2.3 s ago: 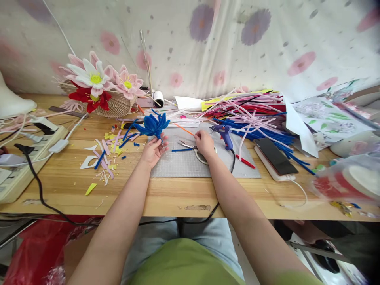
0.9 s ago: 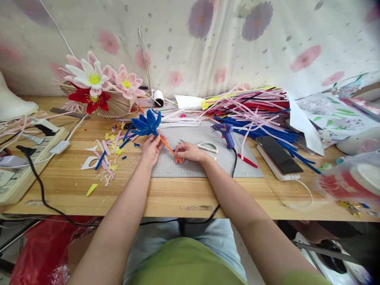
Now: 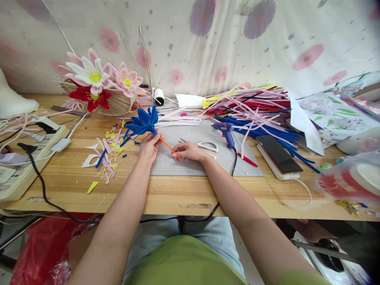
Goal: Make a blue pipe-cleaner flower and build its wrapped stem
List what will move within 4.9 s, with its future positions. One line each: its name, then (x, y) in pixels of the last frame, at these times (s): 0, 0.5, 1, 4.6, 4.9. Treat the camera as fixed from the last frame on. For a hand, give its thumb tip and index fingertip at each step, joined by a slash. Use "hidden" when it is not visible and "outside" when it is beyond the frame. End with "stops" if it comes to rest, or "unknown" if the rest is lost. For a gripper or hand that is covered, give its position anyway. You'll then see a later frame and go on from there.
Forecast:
orange pipe-cleaner piece: (167, 146) (169, 146) (169, 147) hidden (170, 155)
blue pipe-cleaner piece: hidden hidden hidden (133, 118) (168, 142)
right hand: (172, 155)/(173, 156) (172, 154)/(175, 155) (172, 155)/(175, 155) (151, 133)/(149, 132) (180, 150)/(178, 150)

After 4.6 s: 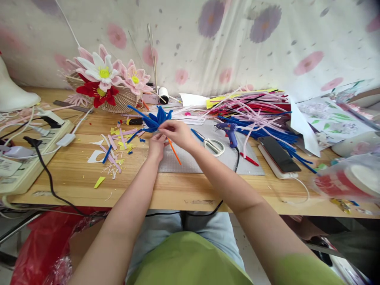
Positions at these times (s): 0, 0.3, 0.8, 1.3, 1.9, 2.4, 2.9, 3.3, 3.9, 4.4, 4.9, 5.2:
blue pipe-cleaner flower: hidden (154, 122) (153, 122) (153, 123) (152, 122) (157, 120) (170, 101) (180, 119) stops
orange pipe-cleaner piece: hidden (179, 152) (182, 149) (181, 150) (176, 149) (171, 153) (184, 153) stops
blue pipe-cleaner piece: (142, 115) (176, 141) (180, 141) (183, 139) (186, 144) (195, 130) (202, 124) (204, 124) (204, 125) (203, 126) (190, 146) (185, 149)
blue pipe-cleaner piece: (134, 136) (134, 136) (134, 136) (134, 136) (134, 136) (134, 136) (134, 136) (134, 136) (149, 131) (163, 126) (170, 142) (176, 142)
right hand: (159, 130)/(157, 129) (185, 147)/(183, 148) (189, 147)/(189, 151) (195, 142)/(193, 142) (190, 148)/(188, 146) (193, 140)/(191, 140) (198, 138)/(197, 137) (196, 137)/(196, 141) (197, 141)/(196, 138) (194, 139)/(191, 144) (178, 146)/(180, 153) (172, 151)/(179, 158)

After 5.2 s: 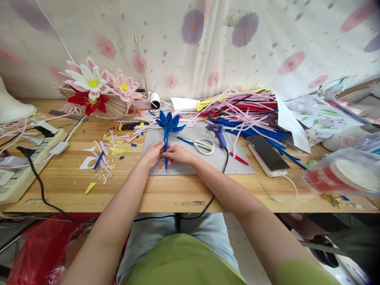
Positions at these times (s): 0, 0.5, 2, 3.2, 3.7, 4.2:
blue pipe-cleaner flower: (169, 123) (175, 120) (156, 126) (154, 129) (183, 119) (185, 116)
blue pipe-cleaner piece: (167, 152) (164, 155) (168, 172) (185, 163) stops
blue pipe-cleaner piece: (165, 146) (166, 148) (166, 159) (165, 160) (178, 145) (178, 145)
left hand: (165, 142)/(169, 144) (170, 144)/(171, 142) (165, 139)/(166, 137) (158, 134)/(164, 138) unknown
right hand: (162, 155)/(169, 160) (171, 135)/(169, 142) (167, 146)/(171, 147) (167, 150)/(167, 153) (185, 136)/(185, 140) unknown

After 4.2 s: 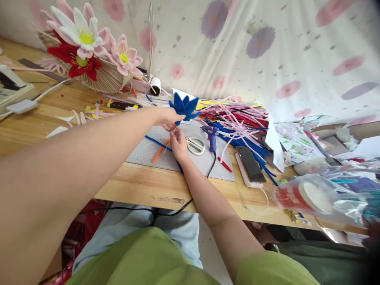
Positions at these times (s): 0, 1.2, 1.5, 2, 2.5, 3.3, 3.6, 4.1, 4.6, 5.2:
blue pipe-cleaner flower: (184, 108) (147, 105) (149, 105) (163, 110) (166, 112) (163, 115) (164, 115) (164, 116) (166, 116) (167, 117)
blue hot glue gun: (211, 135) (211, 135) (211, 133) (207, 126) (187, 130) (186, 132) stops
left hand: (183, 121)/(179, 125) (150, 119)/(152, 117) (153, 120)/(154, 119) (161, 128)/(163, 124) (161, 130)/(161, 124) (164, 134)/(162, 128) stops

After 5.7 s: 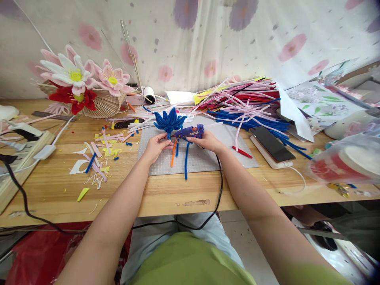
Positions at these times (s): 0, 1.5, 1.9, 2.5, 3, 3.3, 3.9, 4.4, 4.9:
blue pipe-cleaner flower: (169, 123) (149, 118) (150, 120) stops
blue pipe-cleaner piece: (177, 147) (177, 147) (175, 144) (173, 147) (169, 155) (170, 156) (169, 157) (169, 155) (175, 158)
blue hot glue gun: (192, 132) (217, 128) stops
left hand: (171, 141)/(169, 135) (160, 135)/(157, 131) (162, 137)/(157, 132) (167, 140)/(161, 135) (167, 141)/(160, 135) (168, 142)/(160, 135) (161, 133)/(159, 136) stops
right hand: (187, 140)/(186, 136) (215, 133)/(226, 133) (181, 133)/(186, 134) (168, 134)/(171, 137) (164, 140)/(166, 142) (164, 140)/(166, 142) (163, 140)/(166, 143) stops

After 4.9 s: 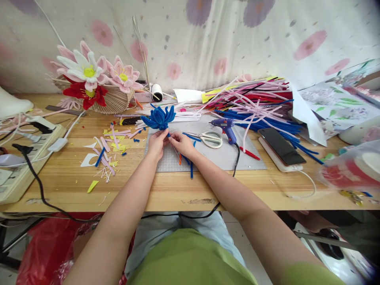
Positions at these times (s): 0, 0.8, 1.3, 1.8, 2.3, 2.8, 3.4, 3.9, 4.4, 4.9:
blue pipe-cleaner flower: (159, 120) (157, 121) (157, 120) (156, 120) (158, 119) (156, 120) (167, 121) (172, 120) (165, 116) (169, 120)
blue pipe-cleaner piece: (183, 156) (184, 155) (184, 153) (182, 153) (186, 154) (167, 155) (164, 158) (161, 157) (161, 156) (165, 158)
blue hot glue gun: (226, 127) (226, 127) (226, 127) (226, 127) (226, 127) (226, 127) (224, 124) (201, 131) (199, 133) (196, 134)
right hand: (169, 138)/(170, 141) (167, 139)/(171, 141) (168, 138)/(172, 141) (169, 139)/(171, 142) (170, 138)/(173, 141) (204, 140)/(207, 143) (218, 128)/(222, 130) (193, 137)/(197, 140) (190, 137)/(194, 140) (188, 139)/(192, 142)

